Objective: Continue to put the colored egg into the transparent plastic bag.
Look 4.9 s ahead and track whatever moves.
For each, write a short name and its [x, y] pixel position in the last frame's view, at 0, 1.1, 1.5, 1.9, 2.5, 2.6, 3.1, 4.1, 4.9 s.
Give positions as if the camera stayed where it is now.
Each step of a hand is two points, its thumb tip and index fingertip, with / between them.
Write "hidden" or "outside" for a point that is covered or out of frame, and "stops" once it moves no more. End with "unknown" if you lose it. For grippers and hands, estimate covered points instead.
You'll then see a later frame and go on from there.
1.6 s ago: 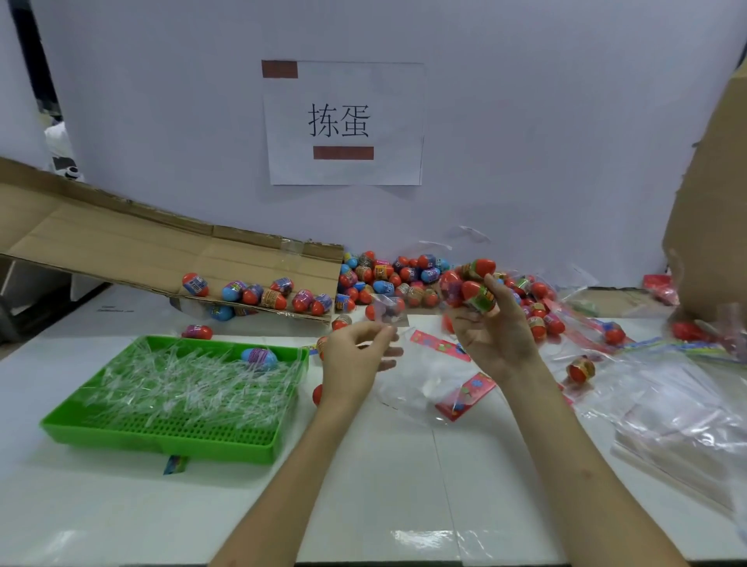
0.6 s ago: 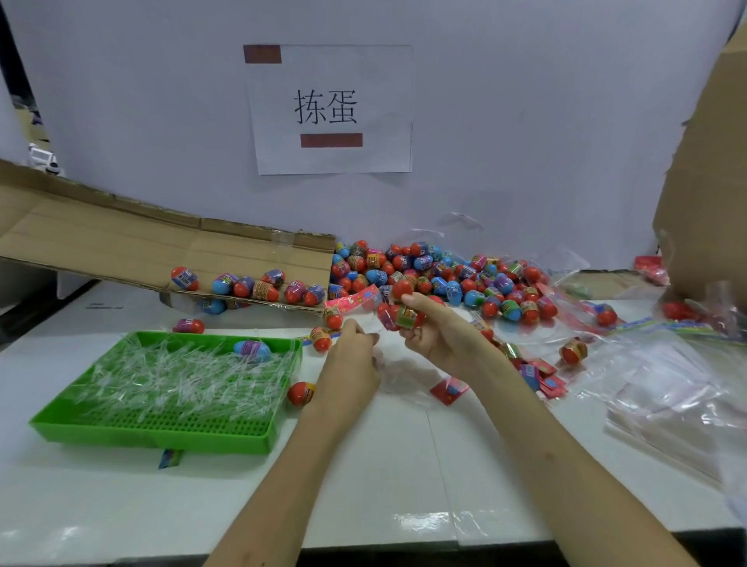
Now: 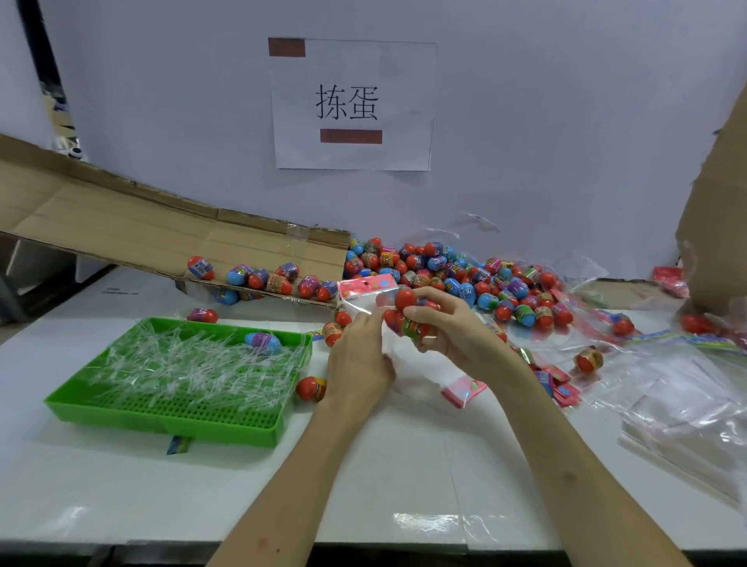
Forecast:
transparent plastic bag with red header: [370, 303] [358, 317] [357, 313] [358, 312] [353, 312] [352, 311] [357, 313] stops
bunch of colored toy eggs: [410, 316] [404, 329] [400, 331] [400, 336] [397, 341] [397, 340] [395, 336] [379, 335] [394, 332]
left hand: [388, 349]/[388, 314] [410, 354]/[391, 324] [407, 351]/[391, 316] [401, 353]/[384, 313] [383, 353]/[381, 313] [381, 347]/[383, 311] [382, 340]/[390, 326] [383, 338]/[378, 325] [369, 338]/[377, 321]
right hand: [401, 309]/[395, 298] [391, 326]/[390, 313] [386, 328]/[386, 315] [403, 342]/[398, 316] [395, 352]/[378, 328] [398, 349]/[380, 330] [398, 346]/[389, 325] [460, 283]/[451, 283] [387, 334]/[393, 330]

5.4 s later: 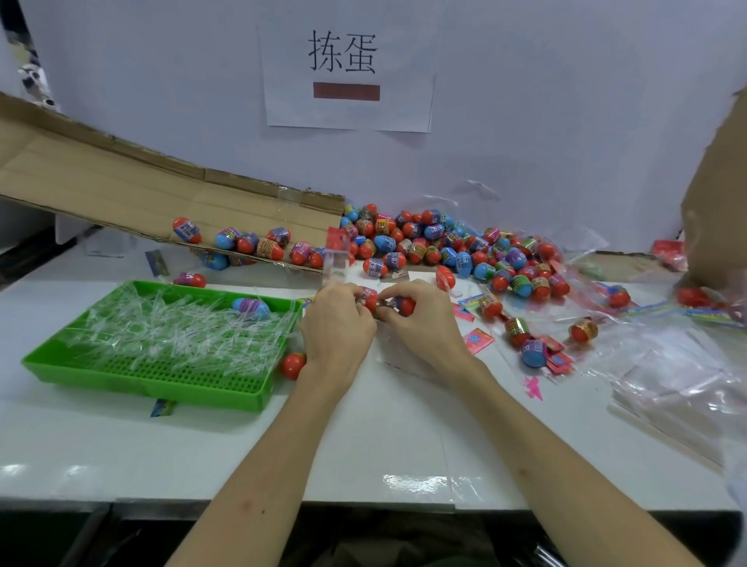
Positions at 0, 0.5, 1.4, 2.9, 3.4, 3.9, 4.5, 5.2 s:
transparent plastic bag with red header: [341, 271] [336, 273] [344, 282] [388, 292] [401, 250] [418, 254] [431, 239] [410, 275]
bunch of colored toy eggs: [382, 303] [386, 301] [384, 283] [389, 292] [403, 240] [417, 247] [432, 227] [406, 266]
left hand: [353, 299]/[361, 287] [363, 300]/[374, 288] [360, 289]/[368, 277] [377, 301]/[375, 264] [388, 249]/[385, 220] [389, 195]/[377, 172] [430, 213]/[417, 221] [431, 289]/[412, 248]
right hand: [380, 308]/[376, 299] [376, 305]/[377, 297] [384, 296]/[393, 273] [410, 295]/[406, 285] [431, 251]/[421, 224] [443, 204]/[451, 195] [460, 176]/[470, 166] [410, 246]/[428, 217]

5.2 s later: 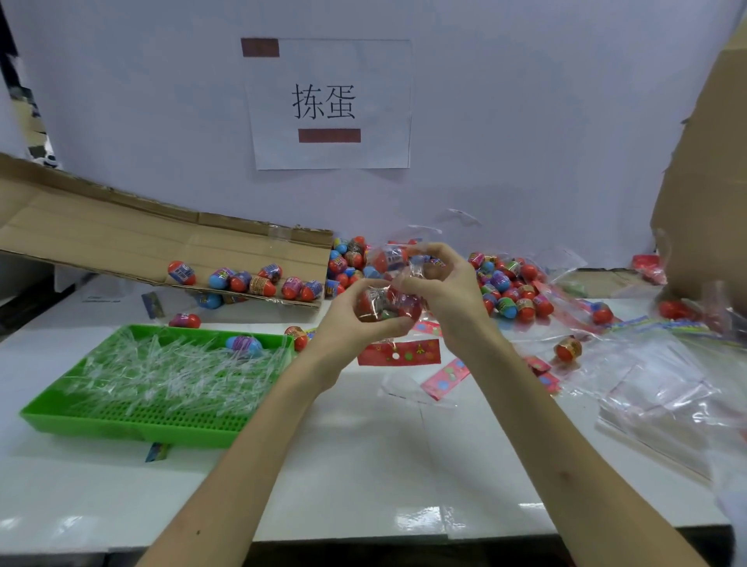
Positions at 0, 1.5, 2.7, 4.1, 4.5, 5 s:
transparent plastic bag with red header: [394, 306] [389, 334] [372, 331] [395, 325] [375, 333] [376, 349]
bunch of colored toy eggs: [390, 298] [387, 332] [372, 328] [391, 319] [373, 331] [374, 346]
left hand: [414, 319]/[394, 280] [381, 302]/[390, 297] [362, 297]/[366, 293] [380, 301]/[388, 296] [369, 305]/[363, 305] [351, 304]/[368, 304]
right hand: [393, 278]/[408, 250] [368, 270]/[380, 259] [382, 286]/[389, 264] [416, 270]/[417, 257] [392, 301]/[391, 299] [399, 304]/[398, 315]

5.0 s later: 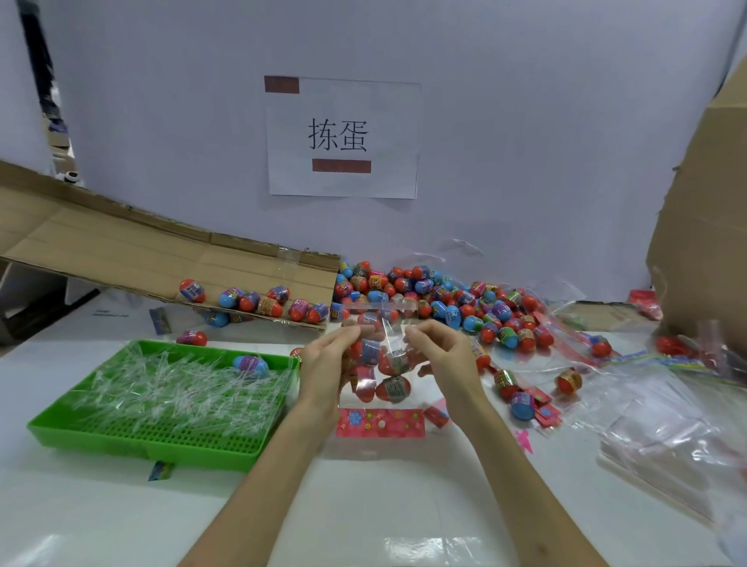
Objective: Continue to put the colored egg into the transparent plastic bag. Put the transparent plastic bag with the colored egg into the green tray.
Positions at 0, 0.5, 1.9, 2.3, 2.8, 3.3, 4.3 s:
transparent plastic bag with red header: [381, 374] [386, 389] [390, 409] [392, 415] [388, 415] [388, 421] [388, 405]
bunch of colored toy eggs: [379, 371] [387, 388] [390, 404] [393, 410] [391, 409] [392, 415] [386, 402]
thin clear adhesive backing strip: hidden hidden hidden hidden hidden [391, 340] [386, 284]
left hand: [358, 328]/[375, 329] [371, 342]/[380, 324] [377, 343]/[392, 339] [385, 346]/[396, 341] [380, 342]/[394, 342] [384, 351]/[402, 344] [352, 358]/[368, 357]
right hand: [405, 330]/[404, 341] [401, 334]/[405, 324] [389, 344]/[391, 335] [395, 339]/[393, 338] [402, 336]/[402, 333] [396, 342]/[394, 339] [406, 280]/[400, 281]

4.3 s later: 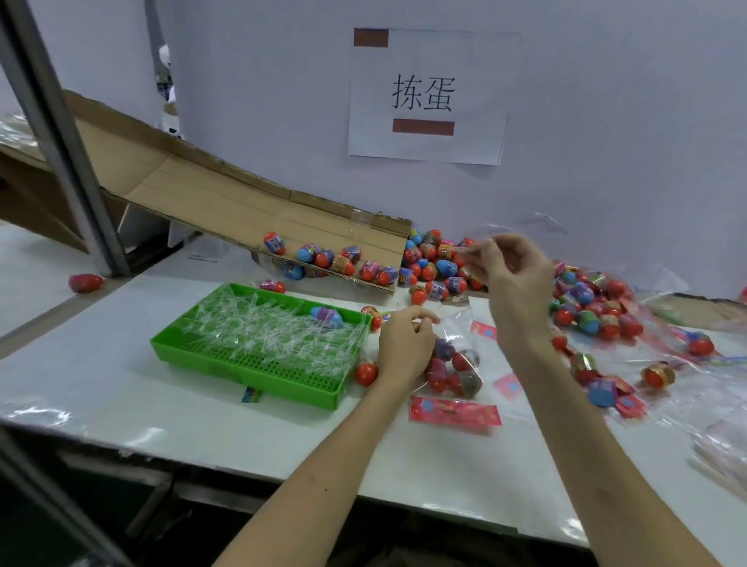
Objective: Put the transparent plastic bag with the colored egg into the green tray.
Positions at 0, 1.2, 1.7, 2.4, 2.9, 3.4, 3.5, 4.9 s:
transparent plastic bag with red header: [453, 372] hidden hidden [452, 352] [496, 330] [530, 326] [536, 327] [587, 336]
bunch of colored toy eggs: [452, 368] hidden hidden [452, 349] [464, 331] stops
thin clear adhesive backing strip: [469, 249] [253, 339] hidden hidden hidden hidden hidden hidden
right hand: [491, 247]/[484, 248] [283, 346]/[260, 333] [243, 380]/[232, 345] [472, 317]/[470, 314] [483, 306]/[480, 302] [495, 301]/[486, 288] [495, 301]/[486, 288] [474, 309]/[482, 309]

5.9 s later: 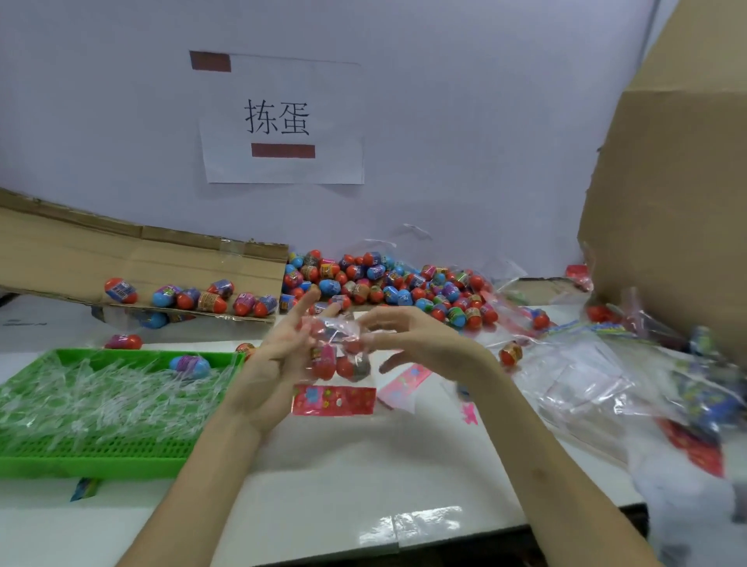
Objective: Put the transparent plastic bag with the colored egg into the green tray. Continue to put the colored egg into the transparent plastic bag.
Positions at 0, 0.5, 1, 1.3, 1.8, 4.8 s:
transparent plastic bag with red header: [336, 360] [381, 405] [539, 177] [552, 272] [552, 272] [489, 232]
bunch of colored toy eggs: [337, 352] [376, 392] [524, 192] [525, 230] [527, 292] [493, 243]
left hand: [320, 326]/[326, 293] [357, 355]/[350, 336] [323, 350]/[332, 346] [335, 357]/[344, 351] [336, 368]/[347, 360] [346, 364]/[358, 366]
right hand: [357, 334]/[349, 330] [380, 367]/[383, 367] [487, 229]/[481, 234] [440, 272]/[431, 268] [368, 366]/[365, 364] [522, 242]/[513, 250]

